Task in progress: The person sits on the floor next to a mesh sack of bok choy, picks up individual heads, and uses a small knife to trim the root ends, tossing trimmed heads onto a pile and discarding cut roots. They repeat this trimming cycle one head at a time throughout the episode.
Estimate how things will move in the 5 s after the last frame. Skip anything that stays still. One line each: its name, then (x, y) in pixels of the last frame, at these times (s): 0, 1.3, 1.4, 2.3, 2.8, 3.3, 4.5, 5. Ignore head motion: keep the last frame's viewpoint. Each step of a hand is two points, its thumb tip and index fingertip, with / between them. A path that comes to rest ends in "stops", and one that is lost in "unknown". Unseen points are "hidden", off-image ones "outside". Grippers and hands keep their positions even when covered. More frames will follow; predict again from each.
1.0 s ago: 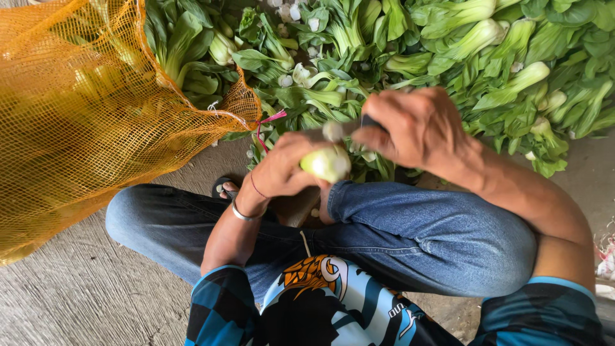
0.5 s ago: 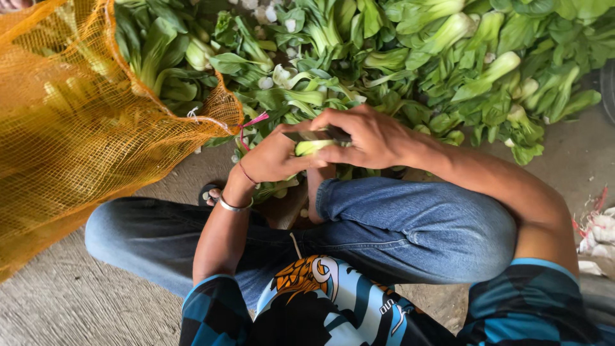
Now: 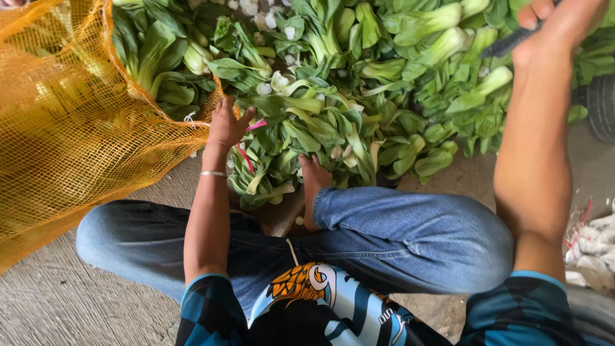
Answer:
small black-handled knife: (514, 39) (396, 62) (388, 56) (352, 105) (319, 136) (314, 159) (464, 62) (421, 52)
bok choy head: (154, 54) (97, 67) (89, 51) (257, 233) hidden hidden outside hidden
left hand: (257, 111)/(235, 96) (162, 88)/(115, 77) (173, 70)/(123, 58) (302, 143)/(292, 91) (306, 151)/(290, 103) (305, 169)/(306, 132) (271, 130)/(272, 109) (201, 107)/(186, 110)
right hand: outside (379, 78)/(377, 61) (373, 73)/(369, 55) (340, 130)/(346, 102) (326, 149)/(344, 121) (319, 176)/(343, 142) outside (403, 58)/(407, 41)

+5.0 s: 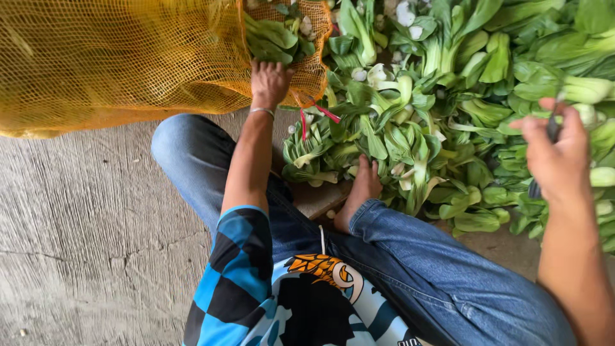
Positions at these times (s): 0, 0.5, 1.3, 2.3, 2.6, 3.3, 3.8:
small black-handled knife: (553, 125) (524, 139) (484, 135) (516, 113) (500, 115) (449, 160) (423, 161)
large bok choy head: (270, 38) (277, 37) (450, 130) (481, 184) (455, 155) (404, 125) (407, 130)
small bok choy piece: hidden hidden hidden (430, 153) (424, 109) (420, 96) (420, 96)
left hand: (296, 67)/(281, 63) (267, 64)/(286, 26) (408, 135)/(419, 122) (425, 166)/(440, 131) (417, 150)/(426, 82) (423, 147)/(415, 84) (420, 144)/(407, 99)
right hand: (530, 121)/(543, 106) (502, 140)/(509, 121) (509, 107)/(454, 117) (468, 195)/(466, 149) (425, 157)/(462, 110) (455, 170)/(477, 153) (415, 172)/(449, 157)

